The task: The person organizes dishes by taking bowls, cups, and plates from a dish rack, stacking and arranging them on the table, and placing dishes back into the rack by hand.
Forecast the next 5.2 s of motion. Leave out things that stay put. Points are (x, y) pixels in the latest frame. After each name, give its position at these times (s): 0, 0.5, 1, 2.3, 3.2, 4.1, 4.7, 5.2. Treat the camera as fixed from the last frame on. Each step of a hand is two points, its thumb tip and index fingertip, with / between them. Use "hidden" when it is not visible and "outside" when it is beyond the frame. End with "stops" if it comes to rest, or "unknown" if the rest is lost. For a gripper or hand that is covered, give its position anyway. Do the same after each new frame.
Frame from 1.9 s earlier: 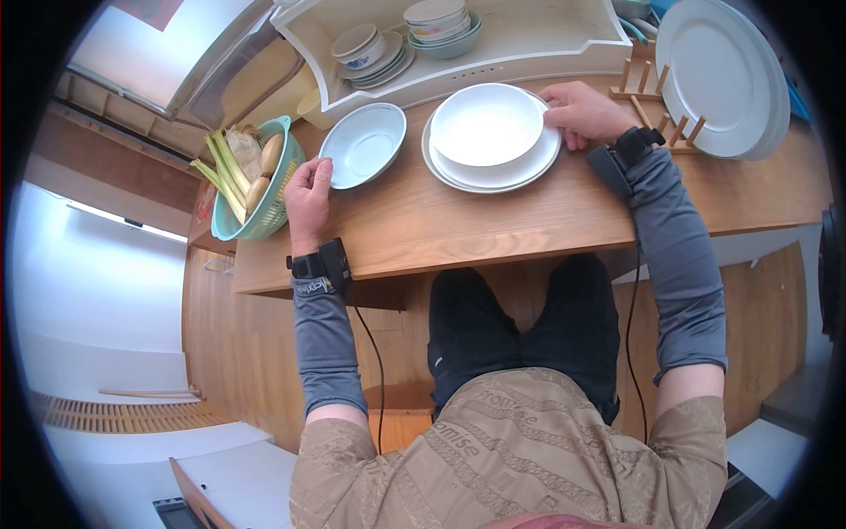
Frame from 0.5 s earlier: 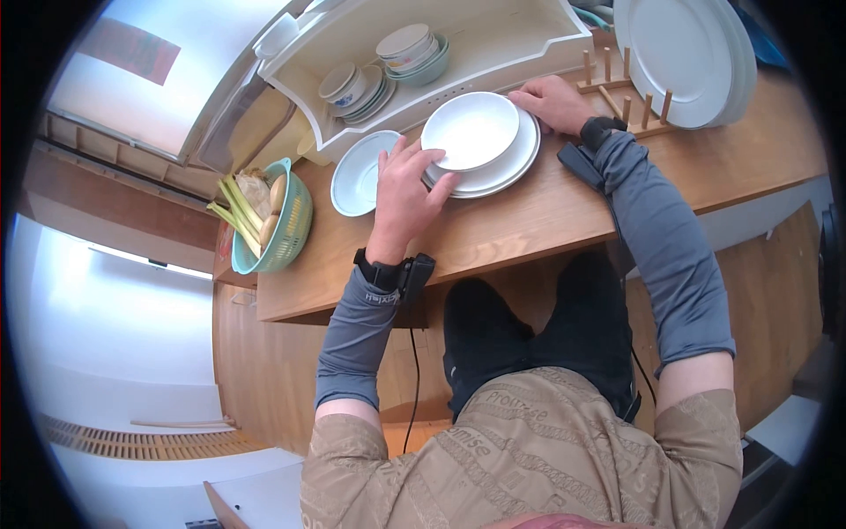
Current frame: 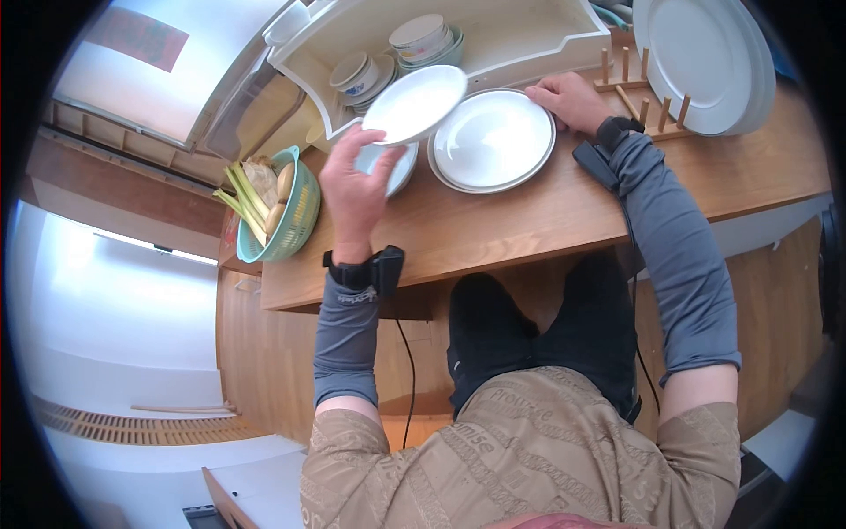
shallow white dish: (415, 104) (368, 159) (375, 166) stops
left hand: (400, 150)/(382, 136) (361, 191)/(341, 182) (364, 200)/(346, 184) outside (322, 458)/(327, 466) (367, 241)/(372, 233) (438, 227)/(429, 194) (458, 224)/(440, 184)

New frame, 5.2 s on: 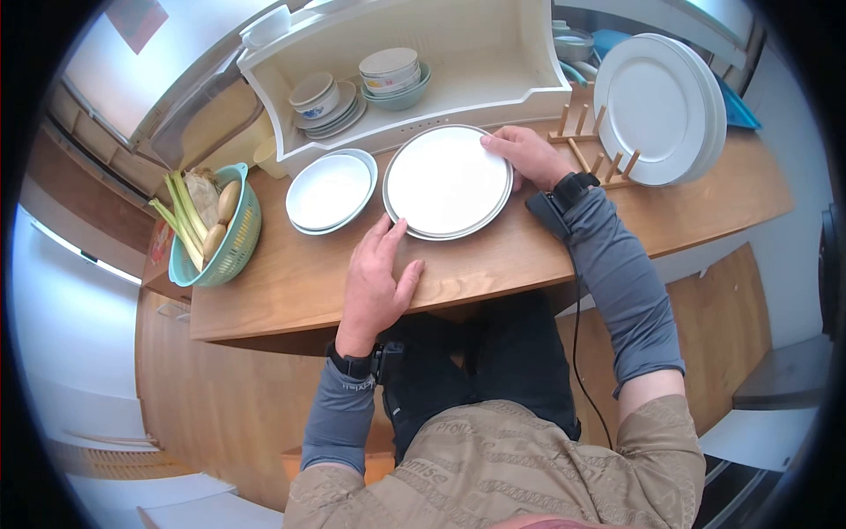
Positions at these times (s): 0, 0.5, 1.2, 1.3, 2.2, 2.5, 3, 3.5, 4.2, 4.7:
shallow white dish: (328, 192) (328, 192) (328, 192) (328, 192) (328, 192) (328, 192) (328, 192) (328, 192) (415, 179) (423, 175)
pale blue shallow bowl: (340, 185) (340, 185) (340, 185) (340, 185) (340, 185) (340, 185) (340, 185) (340, 185) (425, 185) (437, 177)
stack of white rimmed plates: (447, 181) (443, 188) (472, 65) (475, 58) (491, 76) (498, 81) (487, 81) stops
left hand: (415, 263)/(402, 221) (412, 267)/(393, 223) (407, 272)/(395, 234) (405, 270)/(395, 237) (409, 269)/(399, 239) (410, 269)/(401, 240) (408, 267)/(401, 240) (273, 203)/(269, 198) (379, 172)/(382, 169) (399, 164)/(394, 137)
right hand: (484, 138)/(487, 153) (481, 155)/(477, 169) (519, 57)/(514, 68) (512, 52)/(511, 60) (524, 76)/(529, 77) (541, 91)/(545, 94) (440, 87)/(452, 95) (434, 146)/(432, 156) (457, 147)/(452, 161) (467, 156)/(465, 162)

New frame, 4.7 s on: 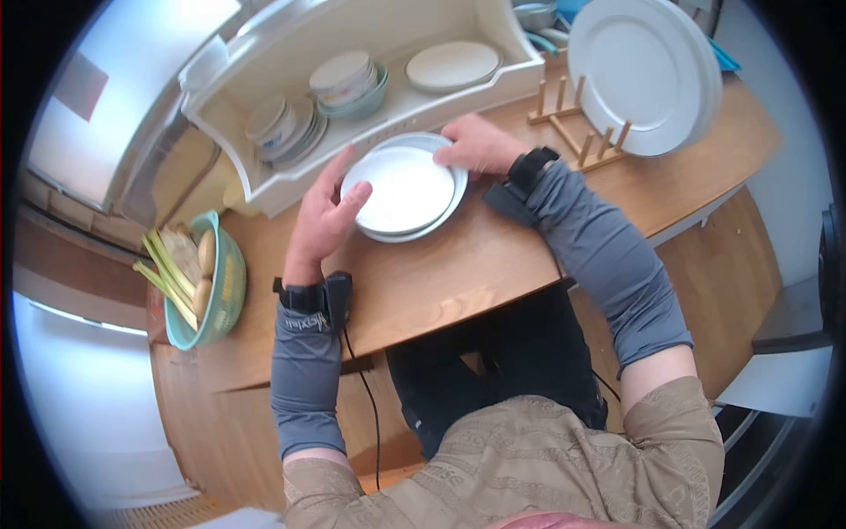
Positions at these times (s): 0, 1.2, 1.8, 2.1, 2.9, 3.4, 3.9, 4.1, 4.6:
shallow white dish: (398, 189) (314, 148) (377, 177) (385, 191) (390, 193) (402, 195) (414, 191) (418, 189) (427, 189)
pale blue shallow bowl: (414, 186) (417, 177) (438, 35) (448, 44) stops
left hand: (368, 186)/(358, 154) (269, 185)/(282, 176) (344, 202)/(344, 191) (366, 212)/(359, 202) (373, 216)/(362, 206) (385, 223)/(370, 207) (388, 222)/(376, 203) (392, 227)/(382, 202) (406, 239)/(395, 207)
right hand: (442, 159)/(442, 164) (450, 147)/(449, 156) (475, 25)/(476, 38) (477, 36)/(481, 44) (473, 40)/(482, 47) (438, 78)/(443, 87) (438, 149)/(443, 151) (441, 150)/(444, 150) (446, 148)/(447, 148)

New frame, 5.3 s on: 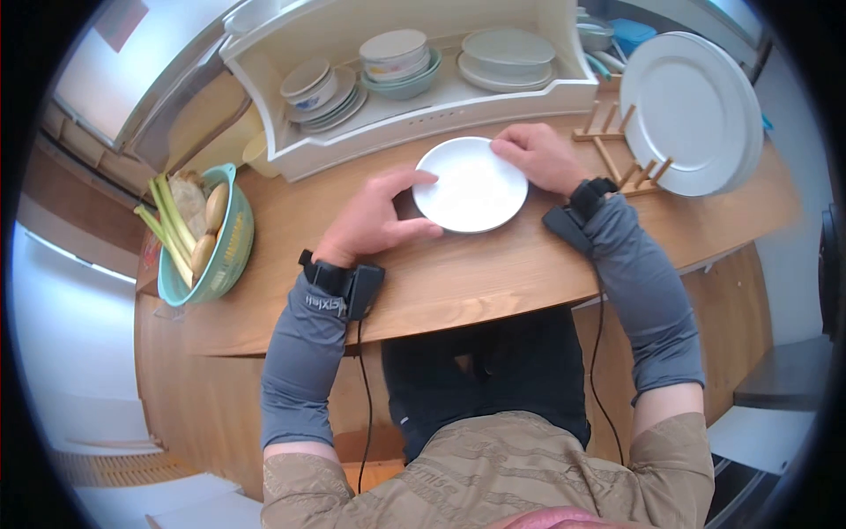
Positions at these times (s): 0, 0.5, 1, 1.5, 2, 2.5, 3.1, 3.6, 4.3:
shallow white dish: (471, 184) (468, 184) (467, 184) (469, 181) (470, 177) (470, 174) (474, 184) (474, 181) (462, 164)
left hand: (438, 234)/(435, 180) (444, 233)/(435, 187) (443, 232)/(434, 188) (444, 223)/(432, 182) (445, 209)/(432, 171) (435, 196)/(427, 168) (442, 222)/(431, 180) (444, 224)/(425, 182) (434, 208)/(405, 169)
right hand: (495, 145)/(497, 148) (497, 145)/(497, 149) (496, 146)/(497, 148) (496, 147)/(495, 149) (497, 149)/(496, 152) (500, 152)/(498, 153) (502, 157)/(497, 155) (498, 150)/(494, 152) (513, 64)/(512, 66)

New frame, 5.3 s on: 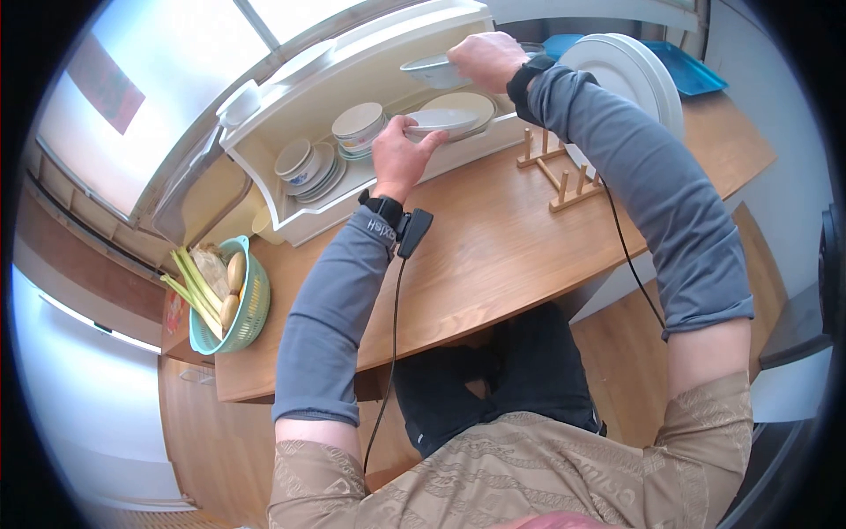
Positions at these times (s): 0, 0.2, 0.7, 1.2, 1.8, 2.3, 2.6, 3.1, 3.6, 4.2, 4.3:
pale blue shallow bowl: (438, 70) (445, 80) (445, 94) (449, 96) (443, 106) (446, 103) (445, 98) stops
left hand: (445, 135)/(414, 128) (460, 129)/(428, 118) (463, 126)/(430, 119) (456, 131)/(434, 128) (460, 145)/(437, 128) (394, 198)/(391, 191) (378, 207)/(380, 206) (379, 209)/(384, 211) (381, 210)/(388, 213) (328, 167)/(332, 164) (327, 135)/(328, 138)
right hand: (466, 69)/(464, 65) (476, 75)/(473, 72) (472, 87)/(473, 85) (478, 88)/(478, 89) (464, 107)/(467, 104) (467, 116)/(470, 117) (458, 113)/(460, 114) (431, 114)/(434, 111) (400, 207)/(403, 213) (413, 204)/(414, 212) (413, 205)/(415, 214)

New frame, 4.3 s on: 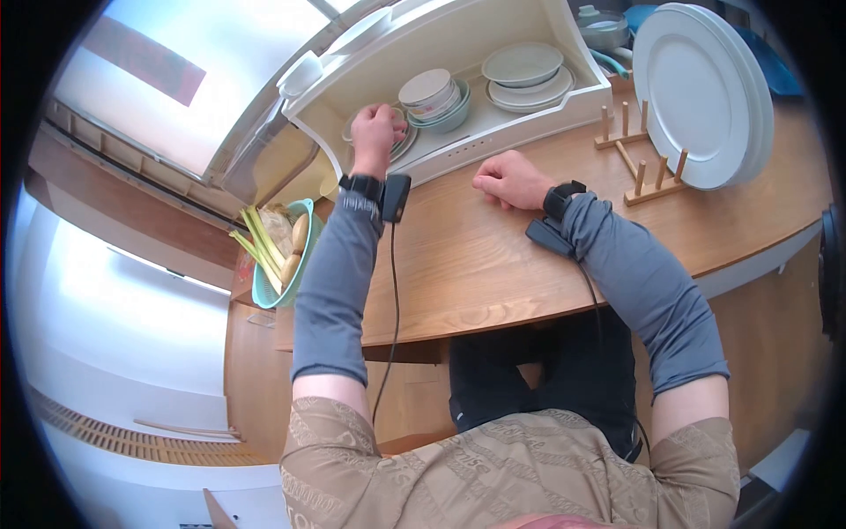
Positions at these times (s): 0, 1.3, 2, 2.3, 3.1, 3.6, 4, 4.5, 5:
stack of small patterned white bowls: (430, 94) (436, 89) (430, 88) (422, 83) (442, 180) (446, 184) (450, 185) stops
left hand: (388, 104)/(392, 107) (423, 93)/(429, 95) (418, 100)/(423, 95) (407, 99)/(412, 93) (422, 192)/(433, 171) (425, 184)/(436, 176) (404, 168)/(438, 178) (417, 173)/(438, 183) (421, 176)/(433, 168)
right hand: (477, 181)/(479, 190) (481, 188)/(480, 190) (481, 187)/(481, 190) (479, 182)/(481, 189) (469, 143)/(466, 171) (463, 156)/(466, 178) (473, 155)/(475, 174) (478, 137)/(475, 173) (484, 134)/(479, 173)

